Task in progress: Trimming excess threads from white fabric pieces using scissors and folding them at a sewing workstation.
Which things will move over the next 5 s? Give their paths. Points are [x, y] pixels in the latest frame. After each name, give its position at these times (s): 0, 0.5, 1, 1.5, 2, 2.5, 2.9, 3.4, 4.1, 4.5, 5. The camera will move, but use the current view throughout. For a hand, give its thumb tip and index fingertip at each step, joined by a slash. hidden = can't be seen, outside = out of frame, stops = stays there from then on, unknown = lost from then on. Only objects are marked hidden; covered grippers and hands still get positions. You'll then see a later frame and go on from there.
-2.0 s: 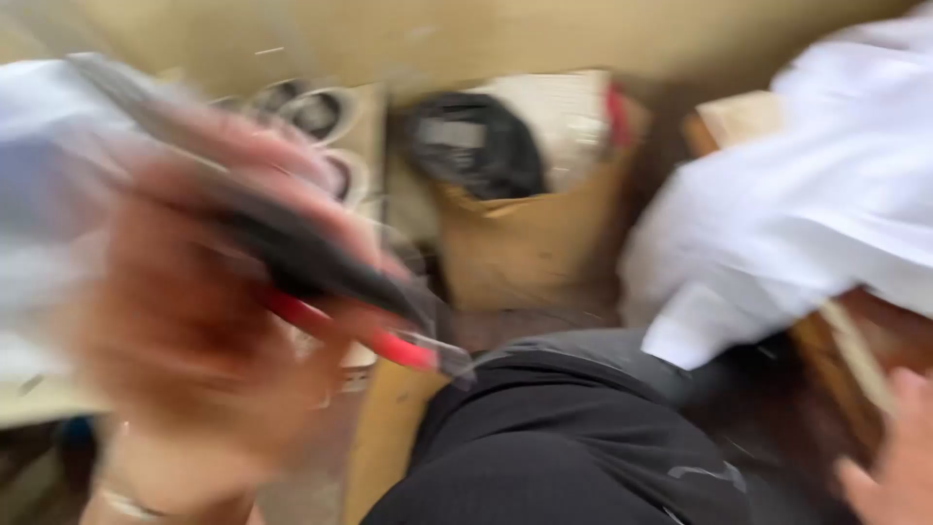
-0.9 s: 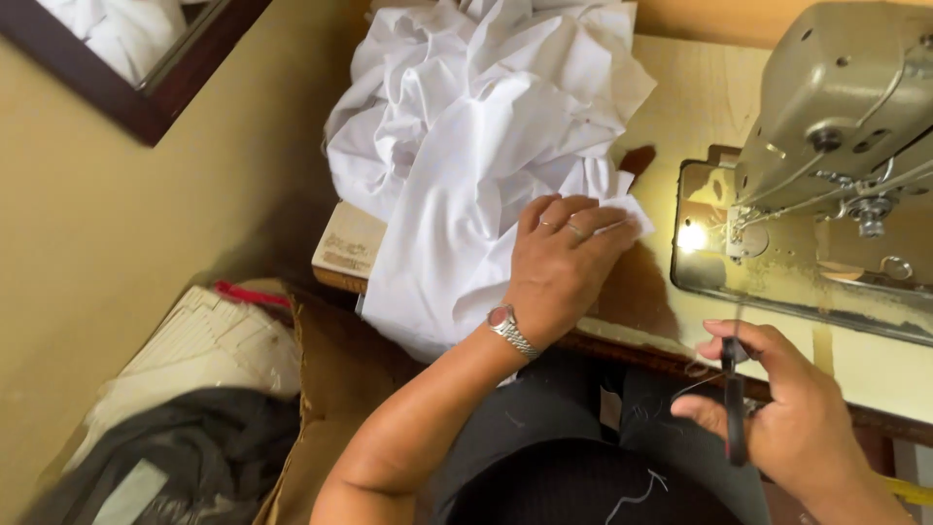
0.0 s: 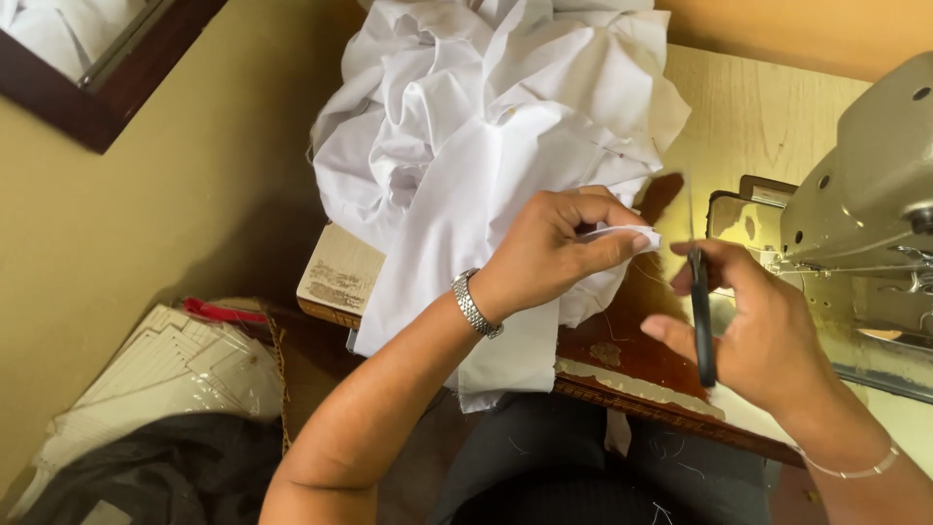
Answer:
black and red scissors: [698, 280] [689, 283] [690, 287] [691, 289] [681, 291] [693, 306] [717, 292] [717, 293] [712, 463] [688, 511] [834, 486]
white fabric strip: [612, 236] [627, 249] [631, 247] [627, 246] [632, 242] [633, 241] [638, 251] [631, 245] [528, 289] [514, 291] [545, 344]
left hand: [647, 241]/[650, 243] [650, 264]/[663, 261] [658, 261]/[665, 261] [653, 261]/[666, 255] [674, 253]/[668, 260] [673, 257]/[672, 260] [659, 285]/[676, 269] [673, 277]/[677, 268] [489, 401]/[452, 378] [484, 413]/[467, 431] [623, 461]/[660, 406]
right hand: [648, 329]/[682, 256] [654, 317]/[704, 261] [642, 346]/[706, 275] [635, 340]/[704, 287] [627, 340]/[678, 293] [642, 374]/[684, 302] [690, 336]/[748, 283] [676, 343]/[749, 296] [667, 496]/[677, 455] outside/[660, 492] [702, 467]/[776, 451]

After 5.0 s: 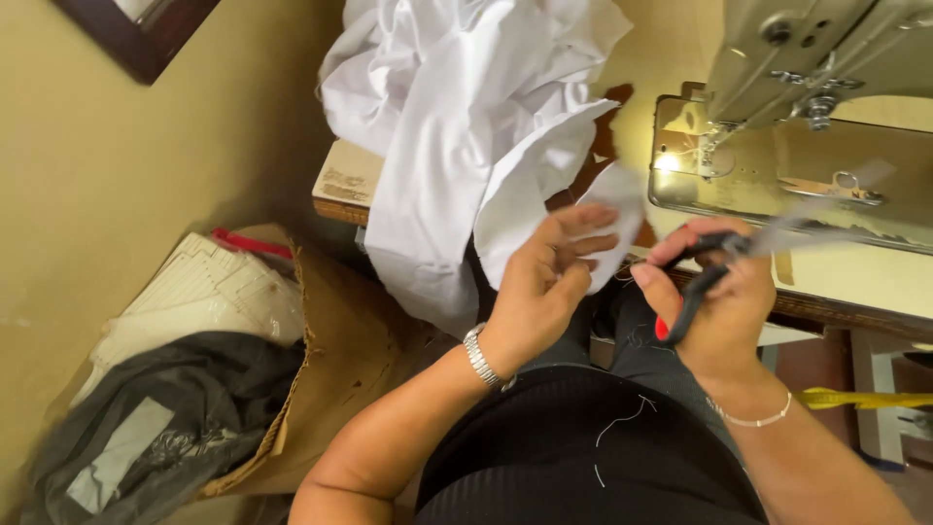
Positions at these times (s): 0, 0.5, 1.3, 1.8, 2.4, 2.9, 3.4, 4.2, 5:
black and red scissors: [729, 251] [749, 322] [714, 337] [713, 337] [741, 231] [669, 232] [661, 234] [654, 237] [636, 261]
white fabric strip: [518, 204] [508, 214] [513, 196] [507, 193] [543, 176] [507, 166] [526, 156] [513, 191] [511, 185]
left hand: [579, 272]/[602, 217] [493, 325]/[509, 316] [519, 292]/[551, 282] [498, 283]/[553, 300] [569, 249]/[610, 204] [422, 156]/[463, 109] [586, 217]/[517, 244] [595, 241]/[602, 232] [585, 245]/[576, 250]
right hand: [638, 265]/[688, 235] [691, 342]/[719, 304] [665, 375]/[682, 325] [667, 373]/[682, 326] [647, 261]/[699, 212] [612, 279]/[634, 230] [589, 306]/[624, 215] [603, 294]/[620, 235] [624, 318]/[634, 234]

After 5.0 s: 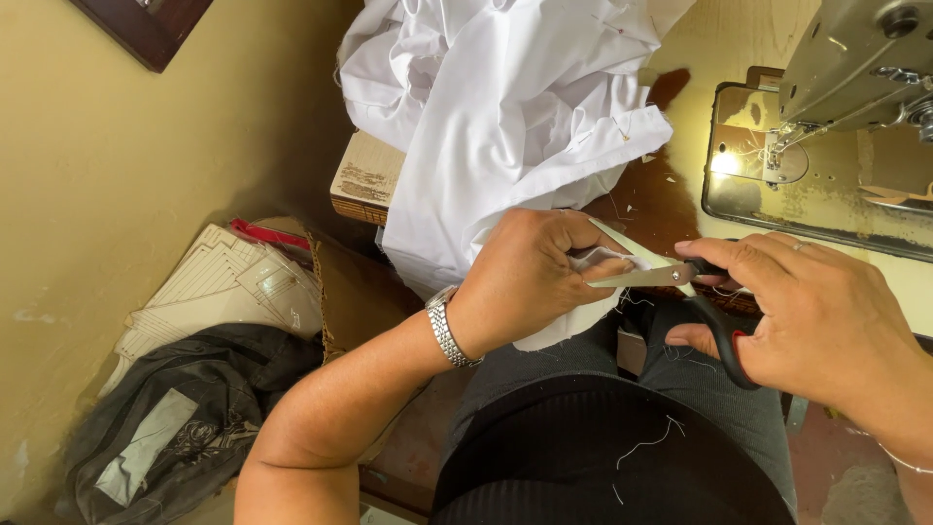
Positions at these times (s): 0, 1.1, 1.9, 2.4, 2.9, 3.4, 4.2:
black and red scissors: [685, 277] [693, 283] [694, 284] [683, 288] [671, 297] [669, 292] [923, 348]
left hand: [631, 264]/[620, 268] [621, 263]/[555, 267] [612, 270]/[577, 277] [637, 260]/[646, 259] [650, 260]/[646, 266] [651, 251]/[651, 249] [626, 224]/[631, 245]
right hand: [667, 339]/[686, 247] [667, 340]/[706, 265] [663, 328]/[708, 269] [646, 343]/[688, 274] [624, 350]/[668, 285] [626, 341]/[665, 294] [873, 379]/[911, 306]

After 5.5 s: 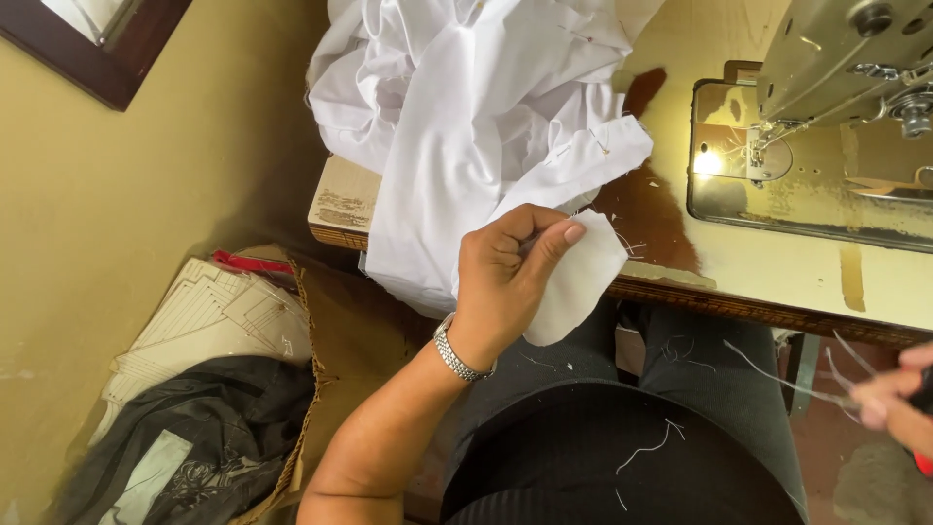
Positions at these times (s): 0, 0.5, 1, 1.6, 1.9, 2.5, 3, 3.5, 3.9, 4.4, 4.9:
black and red scissors: [923, 401] outside hidden hidden hidden hidden hidden hidden hidden hidden hidden
white fabric strip: [539, 190] [542, 181] [528, 175] [556, 189] [558, 190] [599, 219] [616, 229] [611, 240] [572, 346] [591, 257] [583, 244]
left hand: [573, 227]/[571, 236] [530, 245]/[519, 255] [523, 313]/[513, 321] [515, 269]/[483, 225] [485, 247]/[501, 243] [572, 271]/[555, 246] [552, 311]/[540, 304] [548, 332]/[537, 330] [527, 365]/[518, 329] [537, 320]/[519, 315] [543, 303]/[531, 291]
right hand: [863, 405]/[863, 375] [875, 389]/[890, 312] unknown

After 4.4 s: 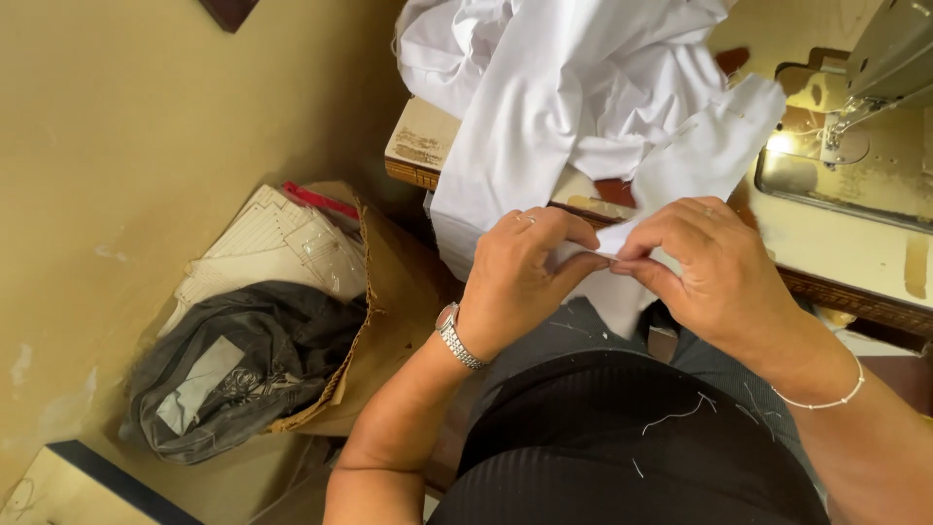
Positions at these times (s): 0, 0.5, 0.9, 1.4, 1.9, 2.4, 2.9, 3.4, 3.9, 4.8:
white fabric strip: [663, 197] [660, 181] [656, 181] [648, 189] [649, 187] [650, 188] [644, 187] [660, 181] [661, 191] [648, 201]
left hand: [600, 255]/[584, 246] [611, 234]/[599, 224] [622, 242]/[611, 230] [625, 246]/[614, 234] [626, 246]/[618, 236] [632, 250]/[621, 239] [631, 250]/[620, 238] [635, 263]/[654, 213] [619, 227]/[617, 248] [662, 258]/[655, 262]
right hand: [612, 266]/[631, 254] [616, 242]/[646, 219] [627, 239]/[653, 218] [626, 245]/[655, 230] [636, 247]/[666, 222] [642, 251]/[669, 225] [643, 242]/[661, 234] [649, 258]/[658, 249] [670, 269]/[673, 267] [674, 317]/[646, 324]

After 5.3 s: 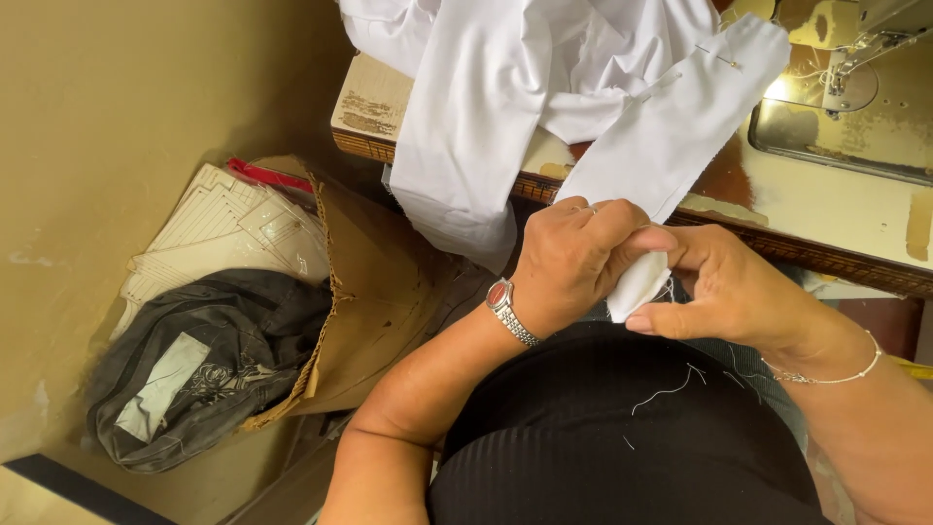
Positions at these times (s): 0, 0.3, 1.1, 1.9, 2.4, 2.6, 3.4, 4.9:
white fabric strip: [634, 175] [637, 170] [645, 198] [753, 182] [552, 161] [593, 164] [741, 123] [664, 171]
left hand: [658, 242]/[624, 235] [655, 236]/[623, 231] [648, 355]/[606, 334] unknown
right hand: [630, 324]/[637, 308] [641, 311]/[612, 268] [735, 225]/[761, 263] [730, 254]/[724, 254] outside outside outside [773, 305]/[746, 320]

